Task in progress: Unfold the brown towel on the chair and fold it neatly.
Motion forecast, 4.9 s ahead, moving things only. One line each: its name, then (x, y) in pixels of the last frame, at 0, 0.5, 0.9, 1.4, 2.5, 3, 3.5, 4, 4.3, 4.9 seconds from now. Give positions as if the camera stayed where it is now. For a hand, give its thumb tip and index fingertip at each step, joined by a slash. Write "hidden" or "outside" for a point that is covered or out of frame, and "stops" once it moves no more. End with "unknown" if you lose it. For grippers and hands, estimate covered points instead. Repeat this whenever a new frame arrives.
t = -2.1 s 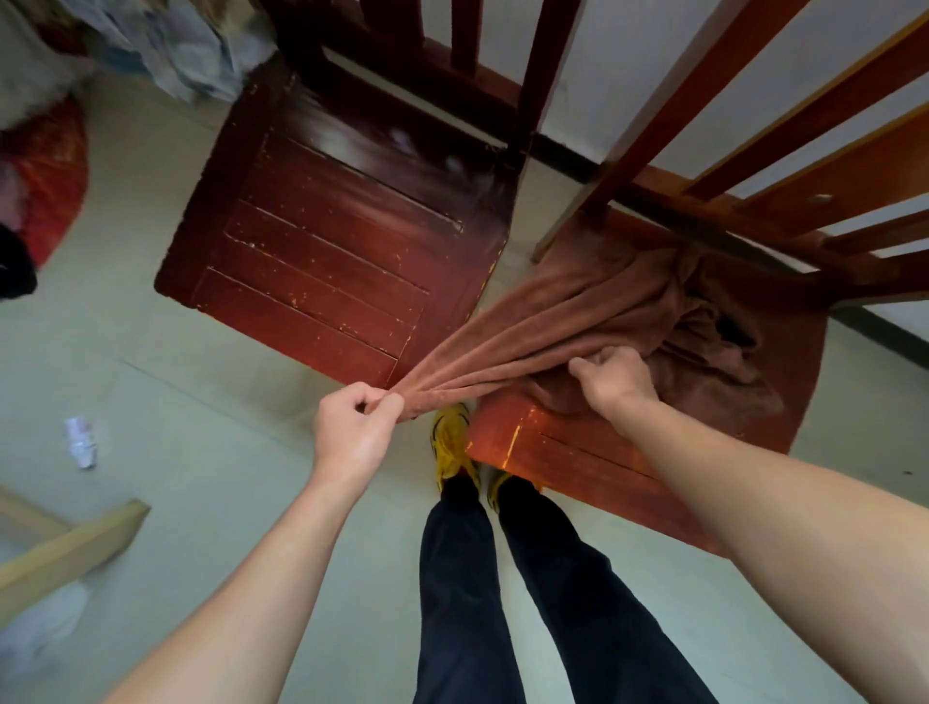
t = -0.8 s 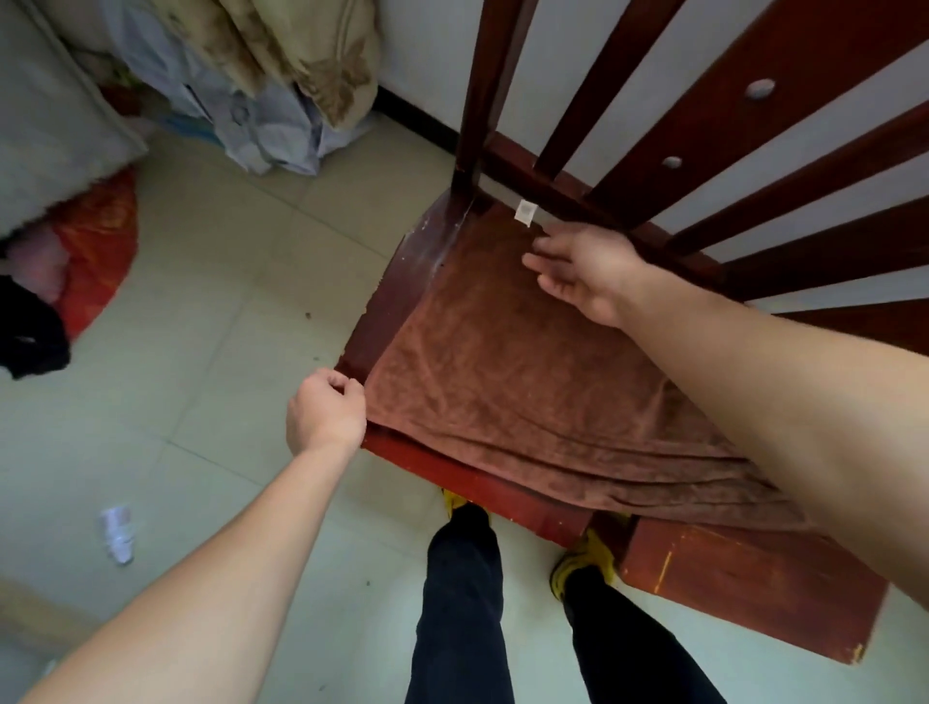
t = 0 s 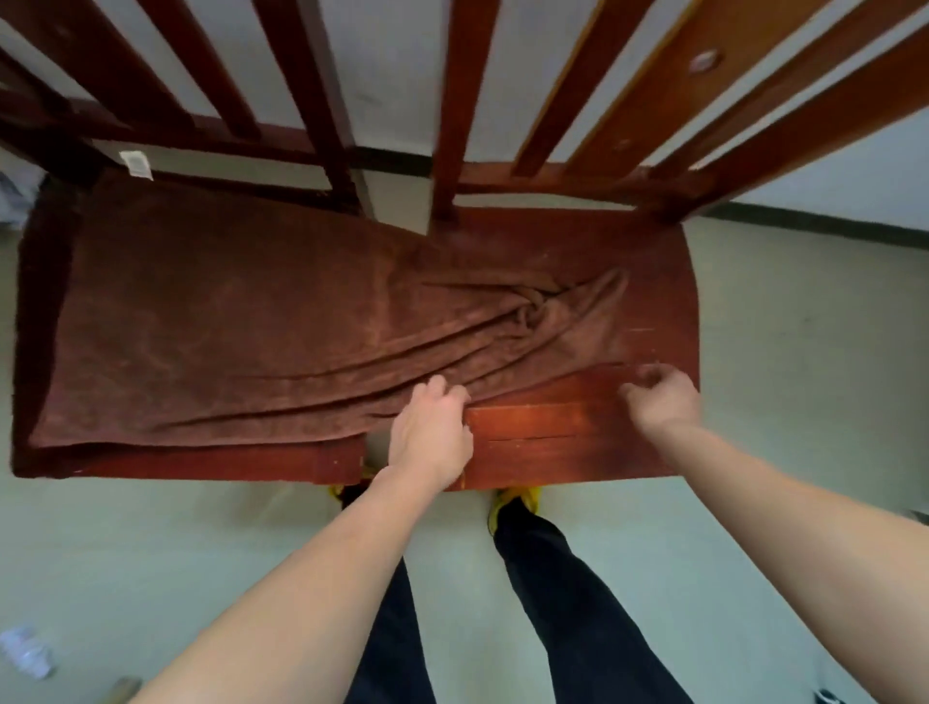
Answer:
brown towel: (327, 319) (385, 332) (387, 349) (383, 347) (414, 341) (434, 351) (441, 347) (478, 350) (531, 360) (496, 408)
left hand: (466, 421)/(467, 393) (517, 440)/(509, 431) (538, 394)/(531, 388) (529, 327)/(529, 316) (560, 423)/(551, 408) (562, 462)/(548, 439) (656, 456)/(649, 456) (695, 481)/(689, 464) (752, 484)/(754, 475) (570, 574)/(580, 576)
right hand: (616, 386)/(628, 380) (639, 382)/(651, 393) (644, 355)/(654, 364) (679, 382)/(676, 384) (651, 411)/(678, 434) (682, 474)/(707, 481) (718, 308)/(731, 314) (725, 277)/(731, 283) (784, 262)/(780, 266) (624, 190)/(629, 230)

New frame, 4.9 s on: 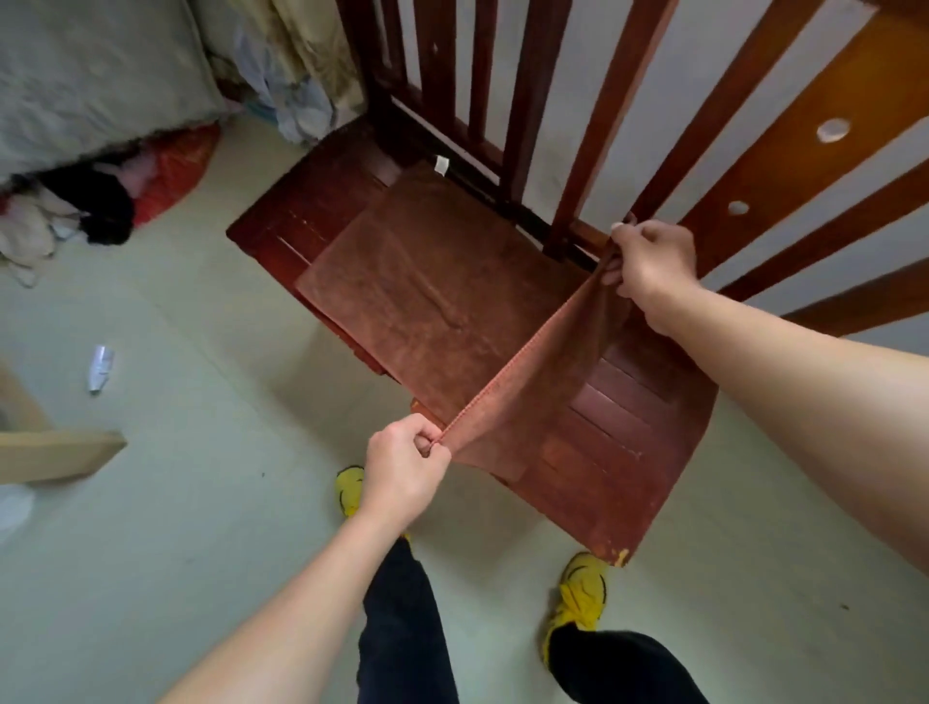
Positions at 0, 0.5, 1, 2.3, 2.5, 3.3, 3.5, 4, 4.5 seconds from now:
brown towel: (472, 327) (370, 256) (396, 266) (354, 227) (332, 215) (357, 225) (358, 227) (339, 233) (347, 178)
left hand: (438, 450)/(442, 451) (288, 311)/(289, 306) (285, 280)/(282, 275) (273, 235)/(261, 227) (245, 213)/(239, 207) (242, 231)/(238, 227) (242, 232)/(240, 228) (217, 238)/(217, 240) (275, 105)/(278, 99)
right hand: (618, 223)/(608, 245) (452, 120)/(442, 136) (395, 134)/(395, 147) (368, 136)/(377, 131) (343, 127)/(354, 116) (370, 317)/(383, 346) (362, 335)/(368, 350) (365, 343)/(361, 352) (444, 202)/(442, 200)

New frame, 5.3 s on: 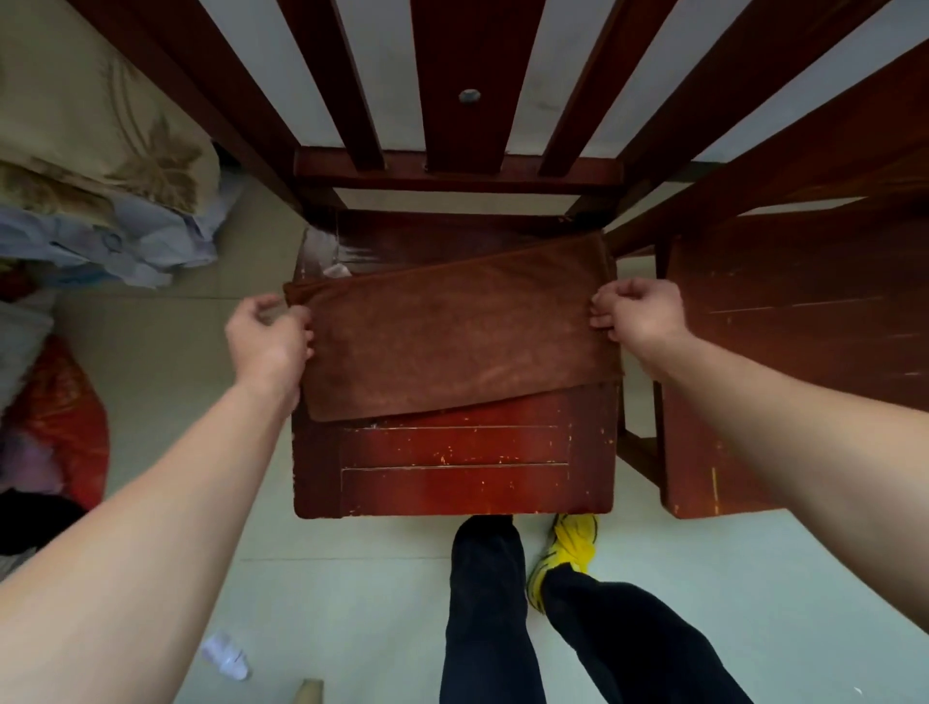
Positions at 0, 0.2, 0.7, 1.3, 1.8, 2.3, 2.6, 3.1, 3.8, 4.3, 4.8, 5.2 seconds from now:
brown towel: (457, 328) (456, 319) (458, 326) (487, 354) (430, 341) (430, 342) (437, 342) (494, 346) (447, 374) (453, 376) (441, 405) (478, 576)
left hand: (303, 313)/(287, 294) (389, 370)/(397, 371) (473, 395)/(479, 361) (386, 410)/(388, 398) (254, 423)/(265, 410) (378, 363)/(381, 313) (395, 319)/(395, 263) (455, 255)/(459, 311) (405, 331)/(382, 310) (425, 350)/(424, 319) (408, 368)/(454, 330) (402, 563)/(426, 523)
right hand: (601, 296)/(595, 296) (579, 343)/(573, 344) (576, 315)/(608, 296) (557, 344)/(576, 295) (360, 367)/(362, 326) (474, 353)/(475, 341) (452, 381)/(513, 367) (532, 382)/(553, 358) (490, 437)/(481, 421) (458, 430)/(463, 420) (463, 438)/(490, 395) (526, 641)/(547, 580)

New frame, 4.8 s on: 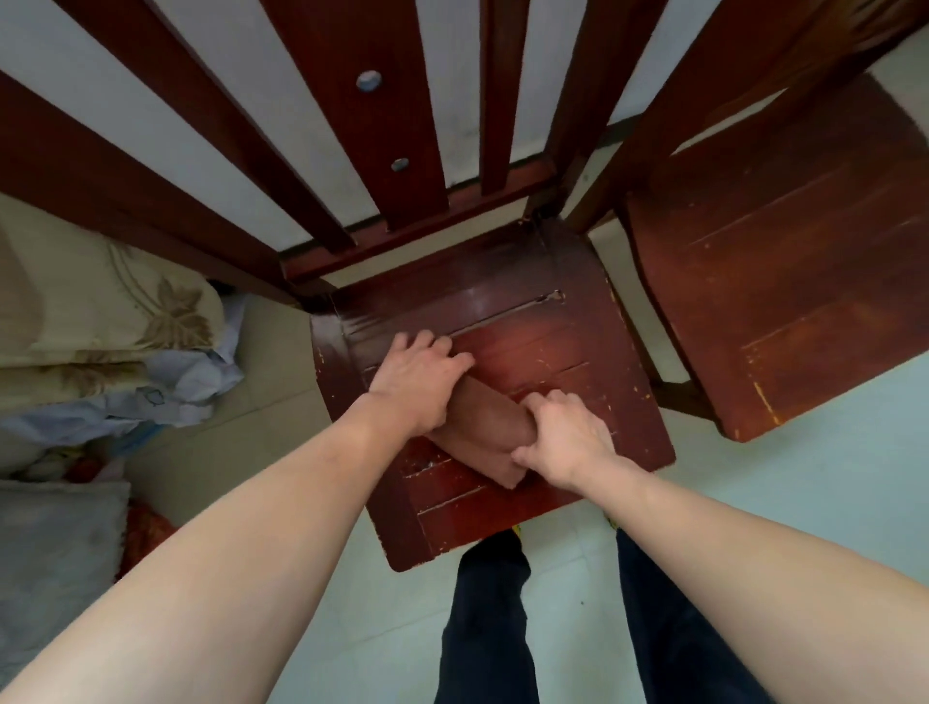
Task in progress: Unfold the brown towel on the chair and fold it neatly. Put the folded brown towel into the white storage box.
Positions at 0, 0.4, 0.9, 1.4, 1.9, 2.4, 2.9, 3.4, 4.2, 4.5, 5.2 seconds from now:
brown towel: (482, 425) (553, 540) outside hidden hidden hidden hidden hidden outside outside outside
left hand: (441, 404)/(468, 355) (496, 573)/(504, 529) outside unknown
right hand: (512, 448)/(522, 401) (632, 606)/(630, 544) outside unknown

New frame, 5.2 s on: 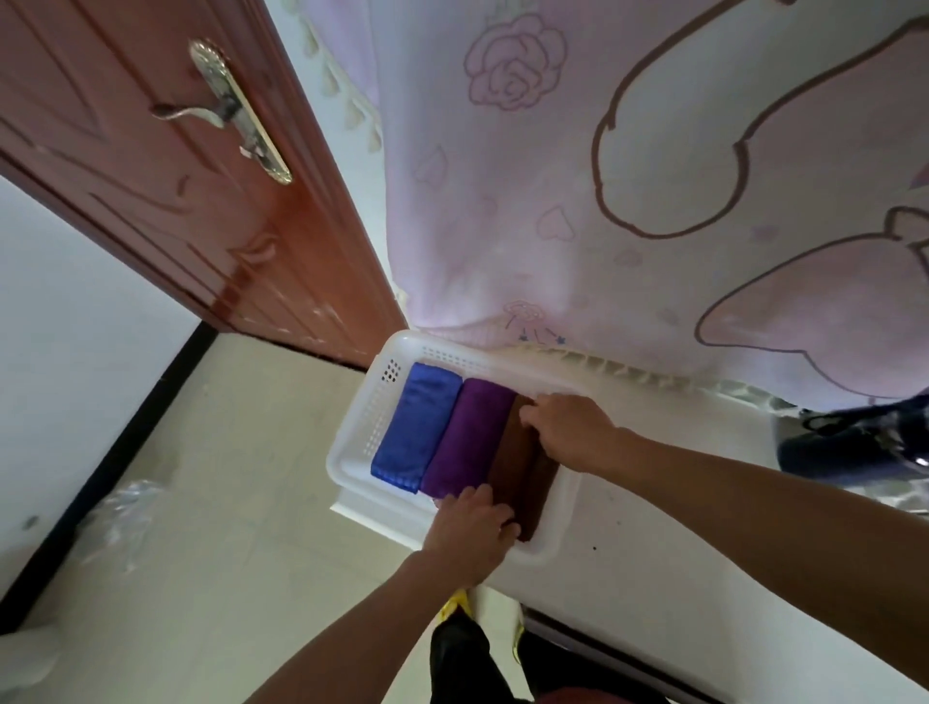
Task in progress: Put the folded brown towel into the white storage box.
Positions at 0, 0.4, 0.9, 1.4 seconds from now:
left hand: (517, 521)/(509, 518) (492, 514)/(493, 502) (350, 449)/(337, 404) (345, 458)/(334, 440)
right hand: (545, 424)/(531, 415) (551, 441)/(530, 431) (427, 510)/(454, 513) (417, 509)/(430, 507)

